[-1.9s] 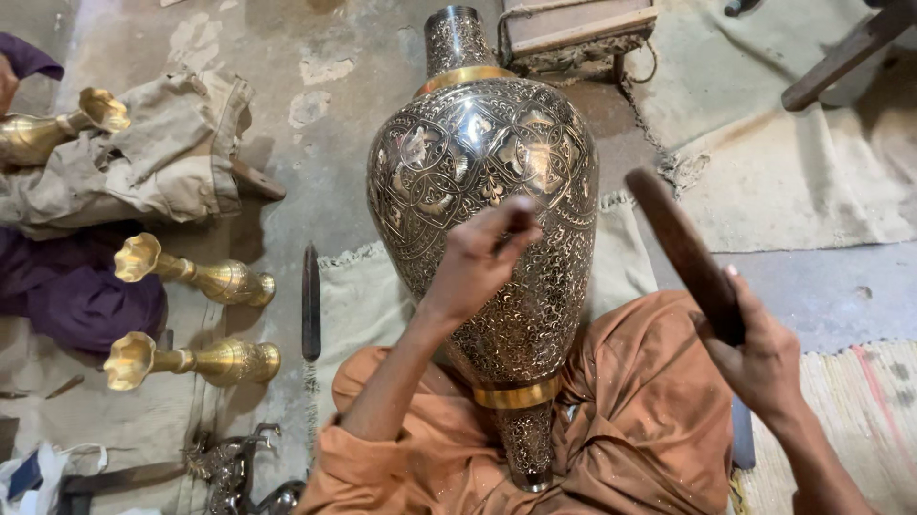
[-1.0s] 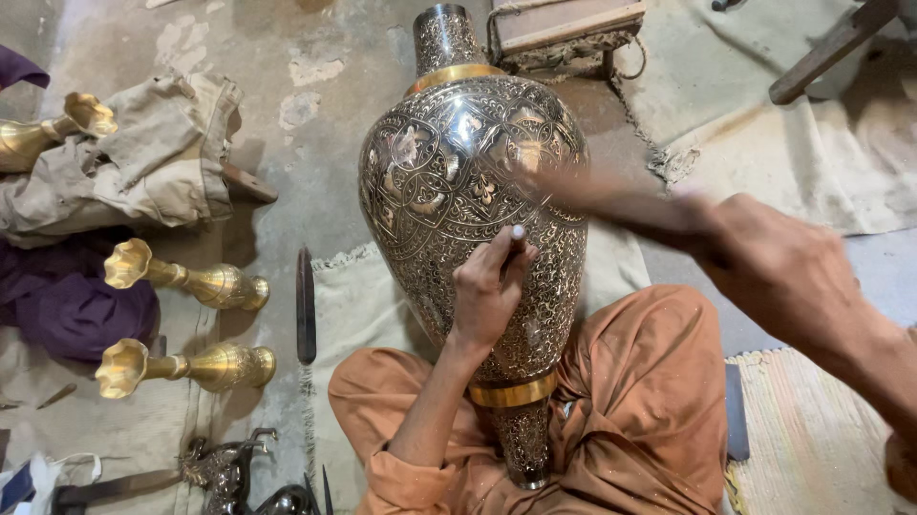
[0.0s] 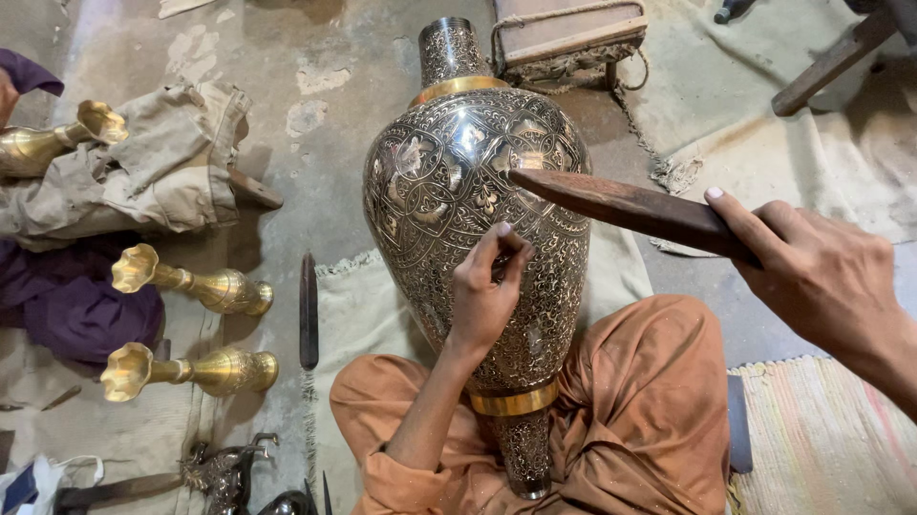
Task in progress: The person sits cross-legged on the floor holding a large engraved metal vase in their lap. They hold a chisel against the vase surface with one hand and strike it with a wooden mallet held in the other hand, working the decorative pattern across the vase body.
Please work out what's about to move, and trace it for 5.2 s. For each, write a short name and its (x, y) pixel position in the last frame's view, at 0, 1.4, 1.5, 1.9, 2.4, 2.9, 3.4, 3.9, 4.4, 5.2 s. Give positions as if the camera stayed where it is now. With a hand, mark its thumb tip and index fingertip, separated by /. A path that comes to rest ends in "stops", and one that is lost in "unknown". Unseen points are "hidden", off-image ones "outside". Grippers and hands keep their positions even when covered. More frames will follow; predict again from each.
flat wooden mallet stick: (638, 212) (562, 243) (562, 239) (562, 232) (569, 234) (580, 148) (569, 230) (590, 142) (573, 219) (565, 227)
small chisel: (503, 249) (504, 282) (505, 281) (504, 285) (506, 277) (506, 268) (506, 271) (506, 264) (507, 269) (507, 274)
right hand: (740, 249)/(717, 193) (671, 212)/(630, 174) (678, 205)/(635, 176) (672, 219)/(664, 167) (686, 198)/(641, 175) (690, 210)/(683, 151) (680, 215)/(642, 177) (690, 204)/(679, 144) (688, 205)/(657, 159) (685, 208)/(655, 166)

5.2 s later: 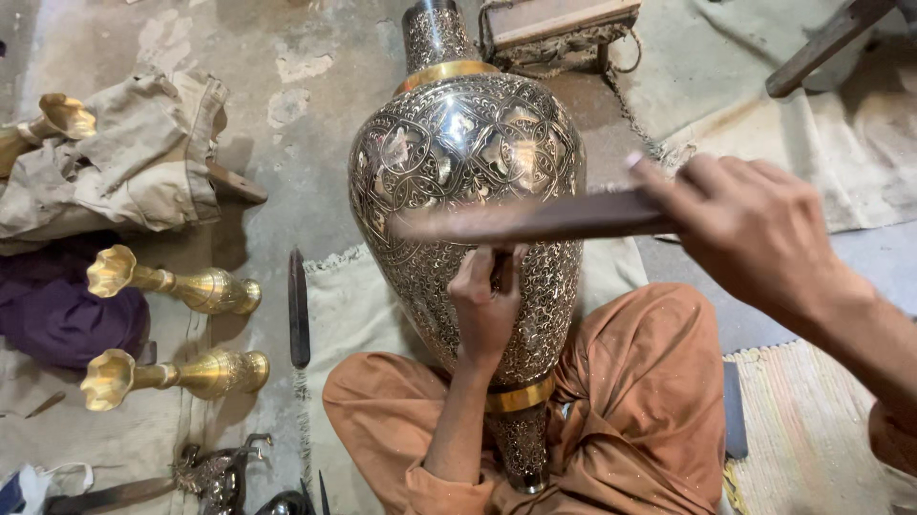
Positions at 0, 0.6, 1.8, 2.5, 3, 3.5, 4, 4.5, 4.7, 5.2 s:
flat wooden mallet stick: (559, 217) (589, 203) (668, 284) (701, 303) (702, 289) (631, 311) (586, 357) (552, 343) (551, 366) (568, 338)
small chisel: (500, 266) (500, 269) (344, 369) (415, 356) (501, 330) (494, 348) hidden hidden hidden hidden
left hand: (519, 251)/(511, 240) (519, 255)/(507, 248) (369, 363)/(355, 360) (442, 360)/(431, 358) (523, 329)/(513, 303) (520, 333)/(511, 329) (514, 345)/(514, 332) (512, 342)/(509, 337) (517, 348)/(512, 332) (511, 338)/(509, 323)
right hand: (681, 195)/(651, 152) (691, 188)/(654, 154) (665, 350)/(682, 325) (677, 390)/(682, 356) (692, 396)/(715, 358) (715, 359)/(715, 315) (702, 356)/(675, 317) (682, 330)/(641, 299) (668, 335)/(640, 300) (680, 324)/(636, 299)

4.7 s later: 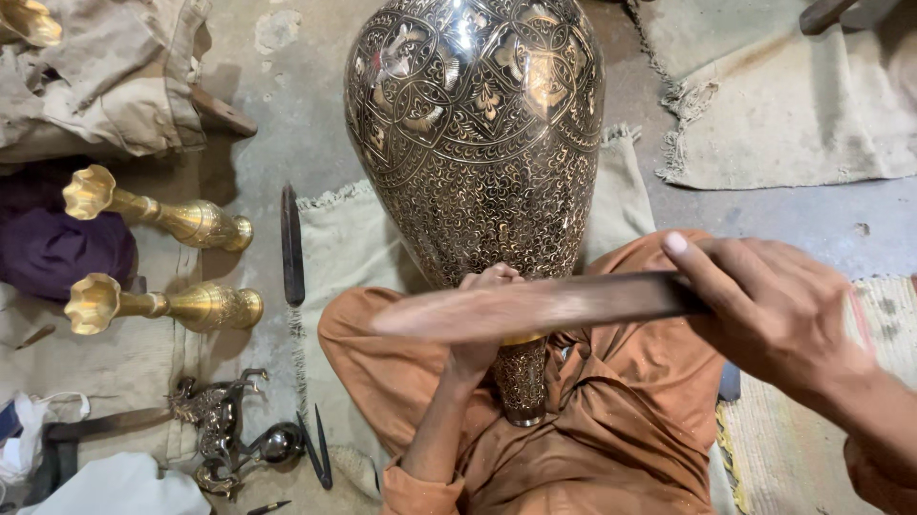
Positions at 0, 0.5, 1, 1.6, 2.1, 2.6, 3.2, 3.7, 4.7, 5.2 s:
flat wooden mallet stick: (552, 305) (570, 278) (579, 277) (564, 274) (547, 267) (541, 267) (553, 259) (537, 260) (566, 242) (574, 252)
small chisel: hidden hidden (486, 302) hidden hidden hidden hidden hidden (504, 273) (507, 275)
right hand: (673, 276)/(649, 237) (686, 266)/(643, 239) (715, 269)/(660, 236) (685, 262)/(664, 218) (678, 260)/(654, 213) (663, 251)/(637, 215) (659, 248)/(653, 198) (656, 256)/(622, 214) (659, 248)/(628, 209) (658, 265)/(647, 219)

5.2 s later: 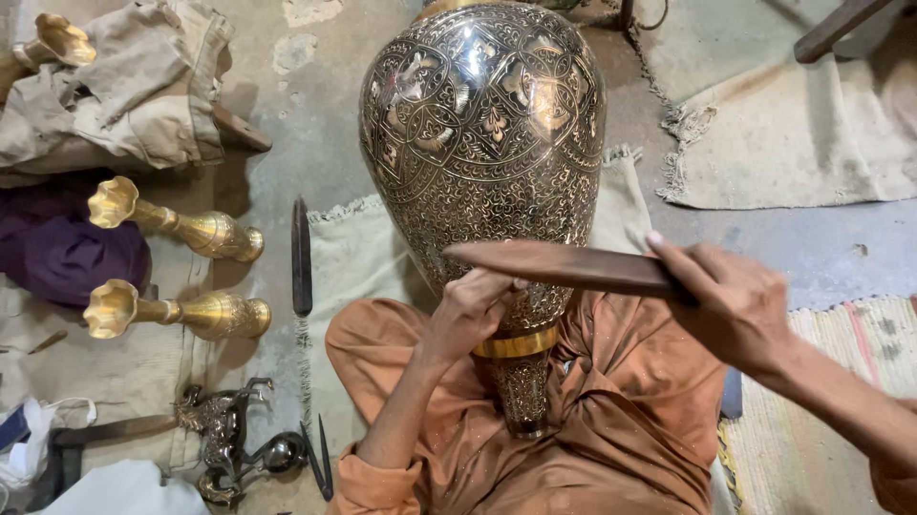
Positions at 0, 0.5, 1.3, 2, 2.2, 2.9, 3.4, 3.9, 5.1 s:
flat wooden mallet stick: (576, 267) (633, 258) (584, 269) (583, 290) (641, 258) (605, 280) (603, 279) (570, 305) (556, 279)
small chisel: (510, 289) (479, 299) (515, 295) (512, 297) (512, 298) (501, 295) (498, 301) hidden hidden
left hand: (512, 294)/(520, 279) (506, 290)/(503, 272) (522, 297)/(523, 285) (517, 294)/(521, 290) (518, 298)/(518, 289) (514, 294)/(511, 284) (515, 289)/(510, 281) (522, 302)/(519, 287) (510, 295)/(508, 281)
right hand: (659, 282)/(648, 236) (690, 305)/(712, 247) (691, 295)/(678, 250) (677, 286)/(659, 256) (677, 282)/(692, 238) (719, 296)/(694, 253) (734, 284)/(690, 248) (690, 286)/(668, 247) (662, 270)/(632, 233)

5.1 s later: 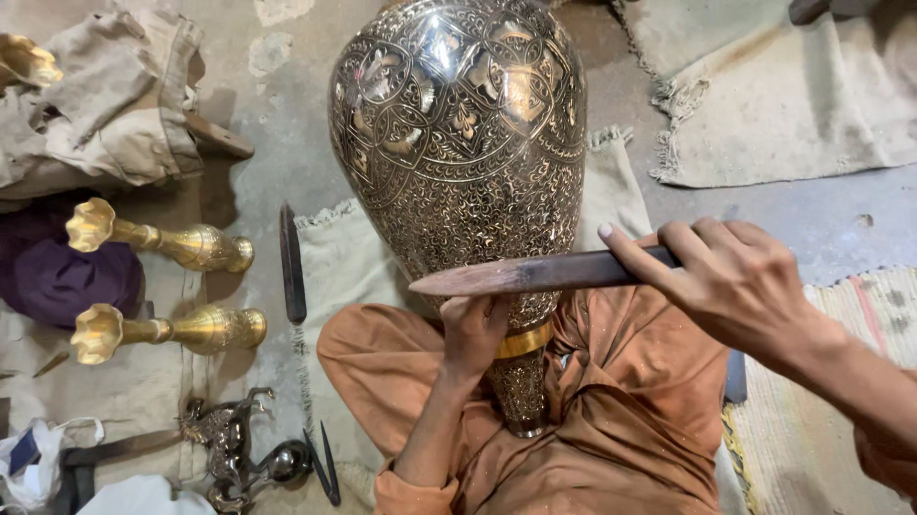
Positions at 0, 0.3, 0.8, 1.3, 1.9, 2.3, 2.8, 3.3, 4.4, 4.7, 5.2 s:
flat wooden mallet stick: (552, 272) (535, 266) (561, 253) (557, 268) (545, 274) (556, 254) (586, 259) (543, 271) (570, 282) (575, 270) (646, 258)
small chisel: hidden hidden (505, 296) (504, 296) (502, 296) (501, 296) (498, 303) hidden hidden (496, 297) (513, 264)
left hand: (507, 290)/(504, 276) (511, 288)/(508, 277) (513, 292)/(513, 281) (510, 293)/(512, 280) (511, 291)/(510, 281) (511, 288)/(508, 279) (512, 297)/(509, 285) (512, 291)/(514, 276) (505, 304)/(508, 292) (506, 284)/(504, 279) (524, 271)/(521, 250)
right hand: (661, 256)/(627, 220) (658, 259)/(623, 220) (669, 252)/(639, 219) (667, 257)/(652, 208) (659, 253)/(624, 216) (685, 244)/(663, 198) (663, 270)/(664, 199) (658, 270)/(627, 220) (691, 263)/(672, 219) (700, 278)/(663, 230) (712, 299)/(722, 243)

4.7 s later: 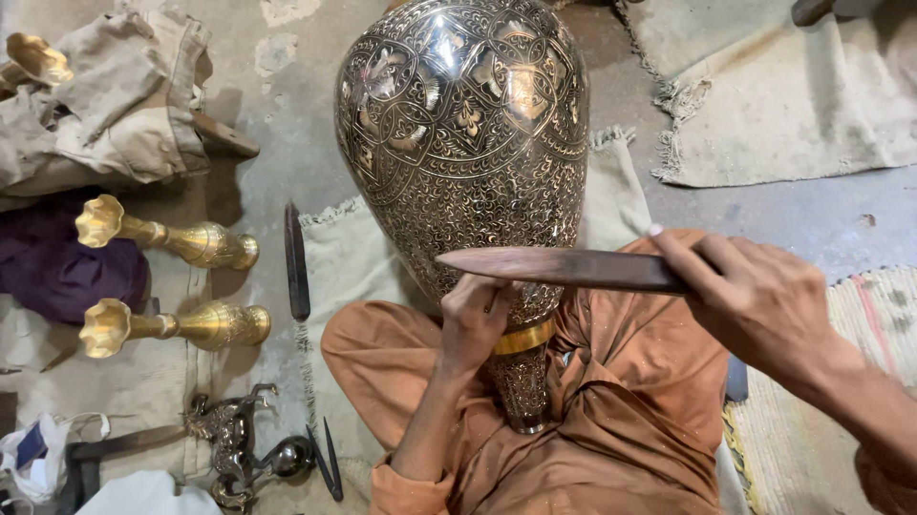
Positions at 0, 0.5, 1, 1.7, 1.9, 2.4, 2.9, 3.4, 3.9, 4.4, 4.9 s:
flat wooden mallet stick: (576, 267) (646, 257) (782, 184) (770, 181) (686, 221) (648, 237) (599, 249) (617, 211) (567, 249) (781, 139) (647, 228)
small chisel: (497, 295) (514, 261) (524, 266) (527, 261) (528, 260) (527, 260) (524, 263) (524, 256) stops
left hand: (508, 282)/(505, 277) (525, 269)/(523, 248) (524, 274)/(525, 252) (523, 271)/(527, 243) (523, 271)/(529, 243) (517, 271)/(524, 245) (521, 270)/(529, 252) (525, 266)/(522, 239) (524, 266)/(524, 248) (521, 271)/(523, 242) (514, 270)/(523, 250)
right hand: (700, 277)/(663, 228) (713, 297)/(722, 241) (692, 261)/(743, 218) (683, 259)/(703, 227) (678, 254)/(715, 221) (650, 268)/(680, 218) (667, 266)/(662, 220) (689, 232)/(703, 187) (659, 251)/(660, 222) (651, 257)/(686, 194) (645, 262)/(651, 237)

